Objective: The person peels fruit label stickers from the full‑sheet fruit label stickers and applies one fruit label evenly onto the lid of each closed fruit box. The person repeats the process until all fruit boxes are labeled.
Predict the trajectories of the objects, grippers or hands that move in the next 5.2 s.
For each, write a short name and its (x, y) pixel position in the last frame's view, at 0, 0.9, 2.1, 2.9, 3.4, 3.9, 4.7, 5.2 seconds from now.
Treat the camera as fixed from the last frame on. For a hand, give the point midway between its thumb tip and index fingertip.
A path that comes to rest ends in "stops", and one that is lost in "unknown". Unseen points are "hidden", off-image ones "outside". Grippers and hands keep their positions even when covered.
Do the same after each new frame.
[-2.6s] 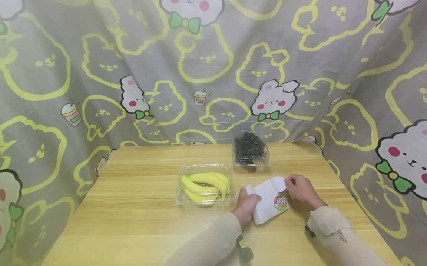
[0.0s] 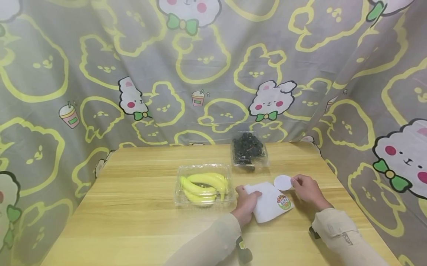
round fruit label sticker: (283, 183) (284, 178) (282, 177) (279, 177) (277, 177) (275, 178) (272, 178) (270, 181)
left hand: (255, 192) (254, 194) (254, 194) (255, 194) (258, 193) (268, 191) (271, 187) (268, 184)
right hand: (293, 182) (295, 179) (294, 179) (291, 177) (289, 177) (287, 176) (283, 176) (278, 181)

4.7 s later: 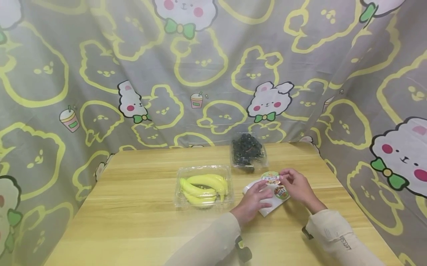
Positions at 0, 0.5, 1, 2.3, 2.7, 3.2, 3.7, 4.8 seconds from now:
round fruit label sticker: (271, 178) (269, 181) (270, 185) (266, 183) (263, 179) (259, 176) (249, 174) (230, 168)
left hand: (270, 187) (267, 184) (268, 184) (264, 185) (261, 182) (258, 181) (247, 177) (225, 169)
right hand: (282, 176) (277, 181) (273, 183) (272, 179) (272, 177) (268, 175) (258, 174) (238, 169)

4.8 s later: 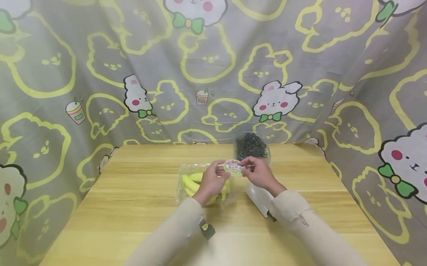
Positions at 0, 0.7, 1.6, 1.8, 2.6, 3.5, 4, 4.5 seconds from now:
round fruit label sticker: (234, 168) (223, 166) (214, 167) (213, 167) (209, 169) (207, 175) (204, 177) (202, 177)
left hand: (228, 168) (217, 165) (208, 164) (207, 164) (203, 168) (200, 173) (198, 176) (196, 175)
right hand: (242, 169) (231, 168) (221, 169) (220, 168) (215, 169) (212, 174) (210, 176) (207, 176)

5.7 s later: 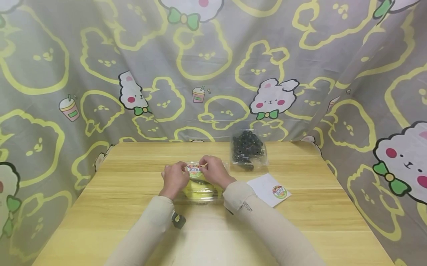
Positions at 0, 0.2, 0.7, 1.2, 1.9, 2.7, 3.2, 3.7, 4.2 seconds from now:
left hand: (187, 170) (187, 169) (187, 171) (187, 172) (189, 170) (184, 171) (170, 167) (167, 174) (169, 179)
right hand: (199, 168) (199, 168) (201, 170) (201, 169) (200, 169) (212, 159) (228, 158) (235, 166) (234, 175)

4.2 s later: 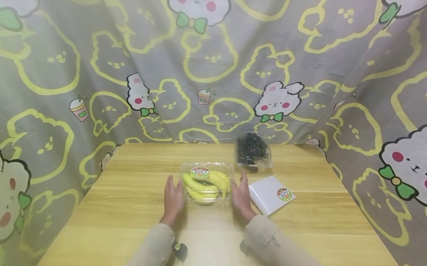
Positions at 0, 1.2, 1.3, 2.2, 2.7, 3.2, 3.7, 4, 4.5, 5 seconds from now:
round fruit label sticker: (200, 172) (200, 172) (200, 172) (199, 169) (198, 163) (196, 157) (196, 154) stops
clear plastic box of bananas: (206, 185) (206, 185) (206, 185) (205, 182) (204, 176) (202, 170) (202, 166) (201, 164) stops
left hand: (174, 179) (177, 180) (177, 180) (176, 176) (175, 170) (175, 166) (177, 161) (177, 159) stops
right hand: (239, 176) (233, 179) (233, 179) (231, 176) (229, 171) (224, 167) (221, 168) stops

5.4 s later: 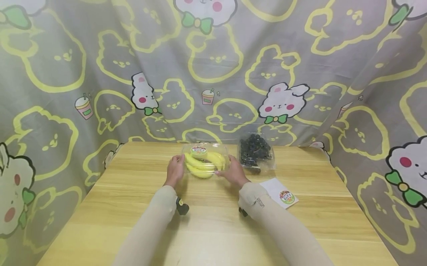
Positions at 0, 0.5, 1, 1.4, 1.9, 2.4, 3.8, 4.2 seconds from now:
left hand: (181, 156) (181, 154) (181, 153) (182, 152) (182, 151) (182, 152) (207, 143) (225, 148)
right hand: (222, 164) (222, 163) (223, 161) (223, 160) (223, 160) (223, 159) (261, 144) (277, 147)

